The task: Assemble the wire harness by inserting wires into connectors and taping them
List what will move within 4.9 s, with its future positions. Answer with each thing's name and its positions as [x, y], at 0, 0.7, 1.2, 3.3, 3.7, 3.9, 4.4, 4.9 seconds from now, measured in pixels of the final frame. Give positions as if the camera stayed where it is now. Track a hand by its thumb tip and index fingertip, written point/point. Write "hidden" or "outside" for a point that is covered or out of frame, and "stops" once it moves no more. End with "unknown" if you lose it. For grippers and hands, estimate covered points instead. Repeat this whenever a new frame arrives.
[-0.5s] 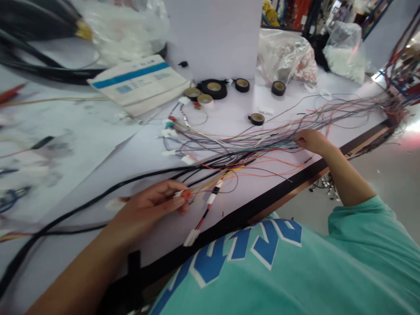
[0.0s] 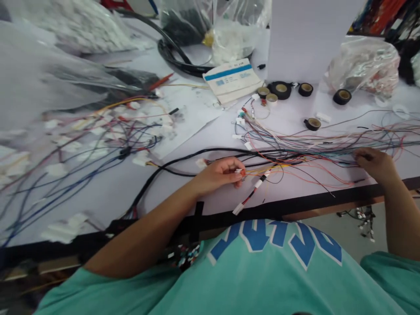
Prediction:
orange and white connector: [241, 172] [241, 174] [241, 174] hidden [242, 177] [245, 178] [247, 193] [247, 193]
right hand: [357, 159]/[356, 157] [355, 159]/[351, 159] [358, 159]/[356, 160] [354, 161]/[355, 160] [349, 165]/[346, 165] [354, 159]/[353, 159] [356, 157]/[355, 155] [361, 168]/[361, 161]

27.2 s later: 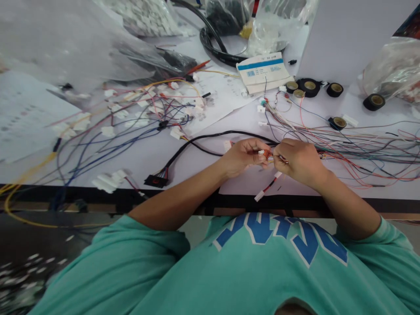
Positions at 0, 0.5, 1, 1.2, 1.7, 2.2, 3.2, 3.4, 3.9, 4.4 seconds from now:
multicolored wire harness bundle: [341, 151] [343, 150] [344, 149] [343, 148] [344, 148] [344, 147] [339, 152] [334, 149] [293, 143] [289, 144]
orange and white connector: [265, 153] [265, 153] [263, 149] [258, 146] [255, 143] [257, 145] [260, 147] [259, 145] [260, 148] [262, 149]
left hand: [271, 159]/[266, 152] [270, 157]/[267, 152] [267, 155]/[265, 148] [265, 151]/[262, 145] [262, 149]/[257, 142] [265, 151]/[260, 145] [268, 149]/[264, 145] [268, 147]/[265, 144] [268, 152]/[268, 147] [265, 151]/[269, 147]
right hand: [275, 157]/[276, 162] [271, 155]/[271, 162] [270, 156]/[263, 143] [275, 156]/[264, 148] [278, 150]/[275, 159] [280, 152]/[280, 160] [282, 159]/[289, 166] [285, 154]/[285, 156] [234, 122]/[239, 124] [221, 113]/[220, 116]

